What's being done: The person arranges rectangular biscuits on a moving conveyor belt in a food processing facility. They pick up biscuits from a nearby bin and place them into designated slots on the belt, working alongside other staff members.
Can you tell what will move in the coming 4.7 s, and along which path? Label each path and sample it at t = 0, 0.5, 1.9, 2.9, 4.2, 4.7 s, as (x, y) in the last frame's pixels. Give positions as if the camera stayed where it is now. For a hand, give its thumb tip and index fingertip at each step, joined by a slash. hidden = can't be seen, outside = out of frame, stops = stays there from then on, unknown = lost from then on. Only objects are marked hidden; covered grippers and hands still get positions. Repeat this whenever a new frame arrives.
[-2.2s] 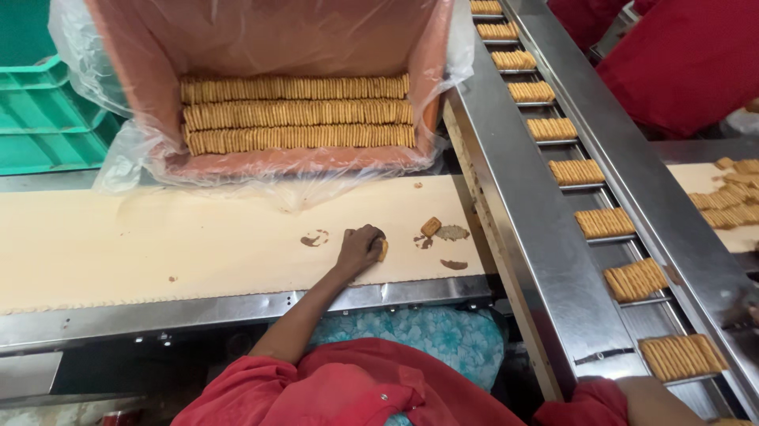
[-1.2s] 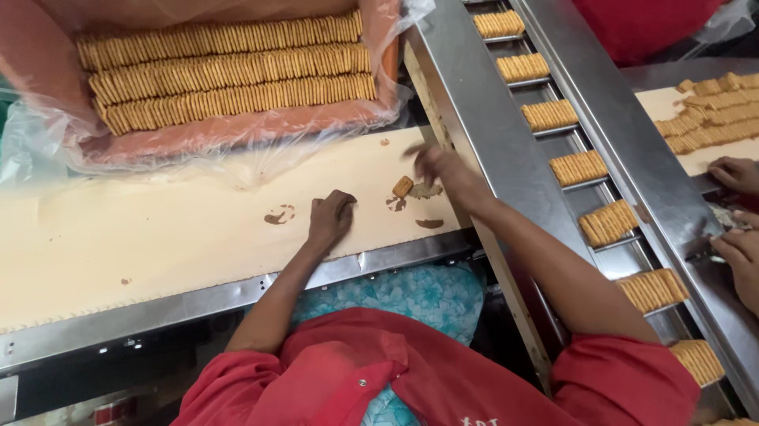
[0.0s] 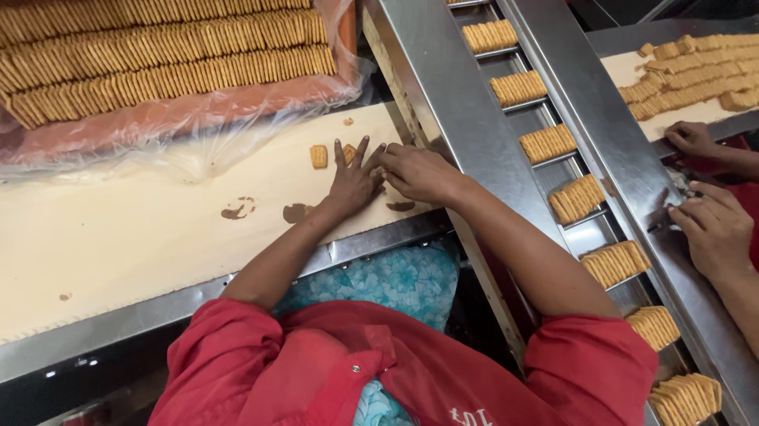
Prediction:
left hand: (384, 190)/(385, 170) (381, 198)/(384, 177) (406, 205)/(408, 169) (379, 198)/(370, 168) (372, 216)/(368, 187) (370, 216)/(367, 191)

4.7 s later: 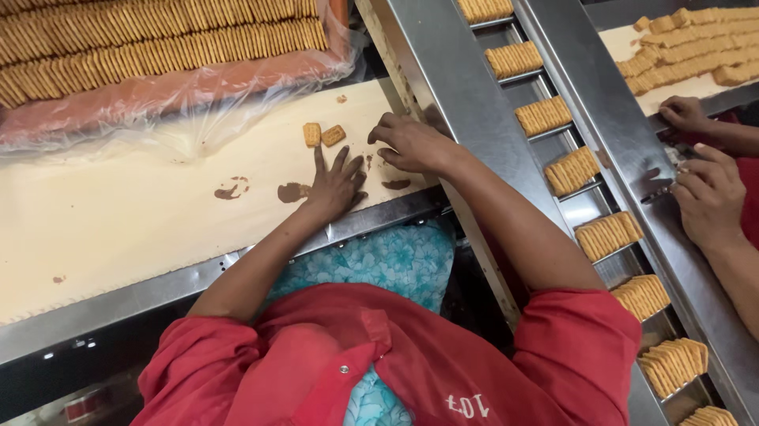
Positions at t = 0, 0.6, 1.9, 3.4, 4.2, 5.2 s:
left hand: (366, 197)/(363, 172) (350, 192)/(341, 171) (388, 220)/(404, 184) (292, 229)/(287, 208) (300, 199)/(294, 177) (306, 214)/(298, 187)

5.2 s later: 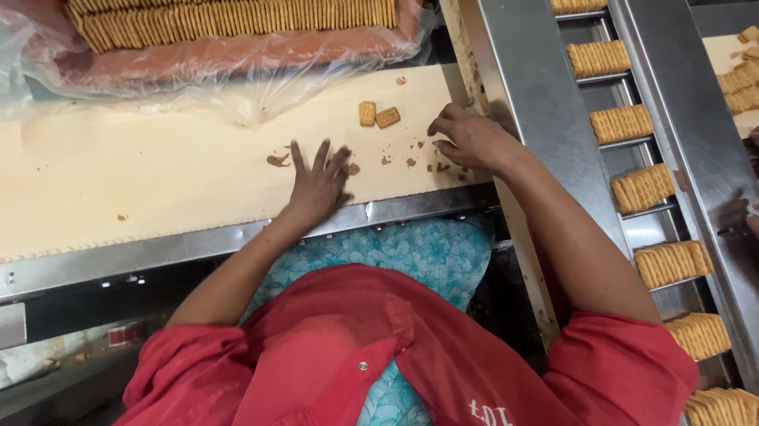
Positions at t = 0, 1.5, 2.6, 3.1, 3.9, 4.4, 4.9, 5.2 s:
left hand: (350, 194)/(346, 165) (332, 182)/(327, 155) (271, 170)/(260, 149) (288, 184)/(279, 165) (286, 175)/(268, 147) (299, 171)/(285, 142) (313, 173)/(293, 137) (304, 195)/(294, 168)

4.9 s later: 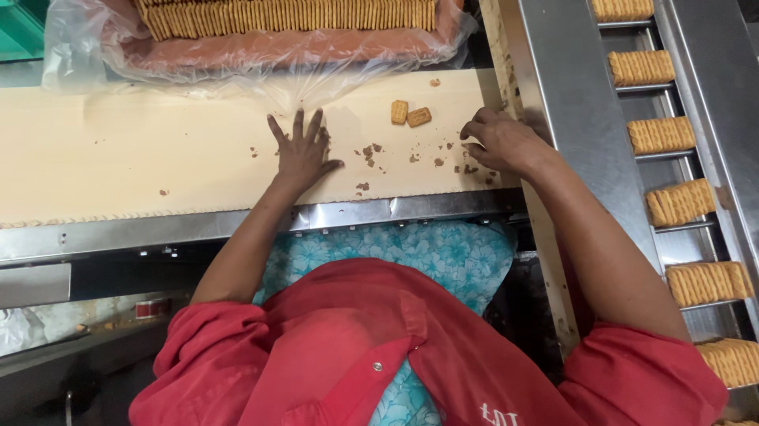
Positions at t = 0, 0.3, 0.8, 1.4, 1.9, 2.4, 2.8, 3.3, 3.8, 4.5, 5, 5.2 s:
light golden rectangular biscuit: (398, 112) (398, 112) (398, 112) (398, 112) (398, 112) (398, 112) (398, 112) (398, 112) (398, 112) (398, 112) (368, 116) (359, 111)
darker golden rectangular biscuit: (419, 117) (419, 117) (419, 117) (419, 117) (419, 117) (419, 117) (419, 117) (419, 117) (419, 117) (419, 117) (379, 127) (326, 135)
left hand: (341, 167)/(324, 133) (331, 188)/(323, 162) (287, 165)/(276, 161) (319, 143)/(315, 141) (356, 160)/(348, 156) (411, 186)/(394, 144) (501, 231)/(507, 184) (477, 188)/(465, 149) (503, 182)/(508, 149) (489, 183)/(478, 136) (428, 174)/(409, 133) (385, 176)/(361, 136)

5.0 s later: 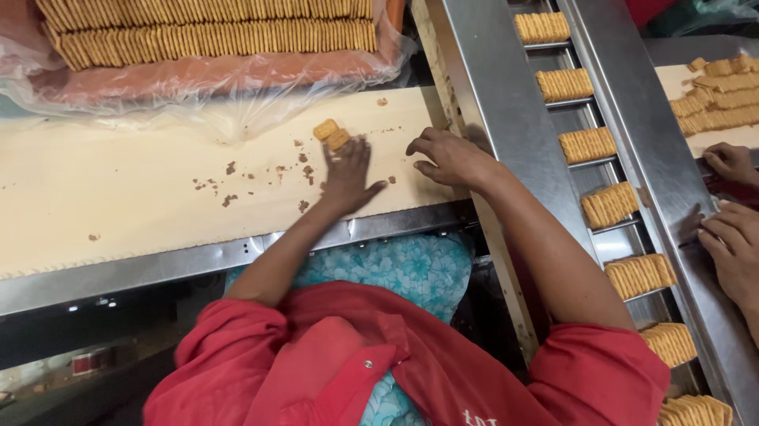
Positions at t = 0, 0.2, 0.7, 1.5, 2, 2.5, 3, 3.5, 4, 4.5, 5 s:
light golden rectangular biscuit: (325, 129) (314, 123) (314, 123) (317, 125) (325, 141) (332, 156) stops
darker golden rectangular biscuit: (338, 140) (282, 149) (267, 143) (304, 128) (311, 142) (318, 157) stops
small stack of biscuits: hidden hidden hidden hidden hidden (85, 36) (92, 34) (288, 105) (399, 170) (397, 169) (393, 180)
left hand: (385, 184)/(365, 144) (343, 187)/(317, 148) (358, 198)/(343, 156) (299, 136)/(298, 123) (335, 152)/(333, 138) (135, 50)/(137, 26) (134, 56)/(120, 25) (296, 114)/(274, 84) (393, 164)/(385, 99) (194, 54)/(188, 29) (173, 38)/(162, 11)
right hand: (418, 167)/(411, 153) (419, 167)/(413, 154) (418, 166)/(411, 151) (418, 168)/(412, 153) (419, 169)/(411, 154) (427, 169)/(429, 163) (428, 176)/(418, 164) (418, 182)/(421, 130) (387, 185)/(386, 134) (398, 185)/(389, 155) (397, 200)/(385, 164)

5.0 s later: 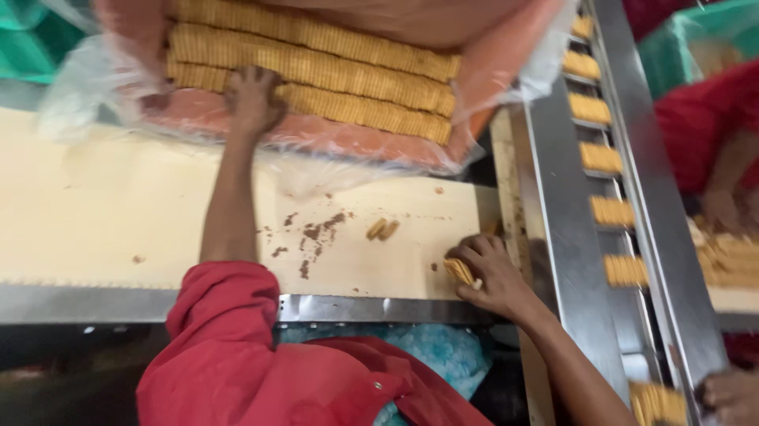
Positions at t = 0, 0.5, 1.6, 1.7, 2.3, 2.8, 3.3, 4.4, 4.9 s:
small stack of biscuits: (259, 88) (317, 154) (431, 282) (424, 277) (408, 269) (405, 272) (403, 265) (408, 256) (402, 253)
left hand: (277, 102)/(276, 81) (317, 168)/(310, 147) (437, 293)/(444, 257) (432, 290)/(437, 259) (405, 280)/(418, 256) (403, 287)/(414, 260) (398, 279)/(410, 259) (413, 263)/(410, 247) (403, 266)/(405, 245)
right hand: (458, 289)/(450, 252) (462, 287)/(455, 255) (452, 293)/(439, 266) (450, 293)/(439, 266) (454, 287)/(446, 259) (457, 289)/(448, 260) (459, 289)/(451, 261) (463, 295)/(453, 266) (464, 295)/(455, 268)

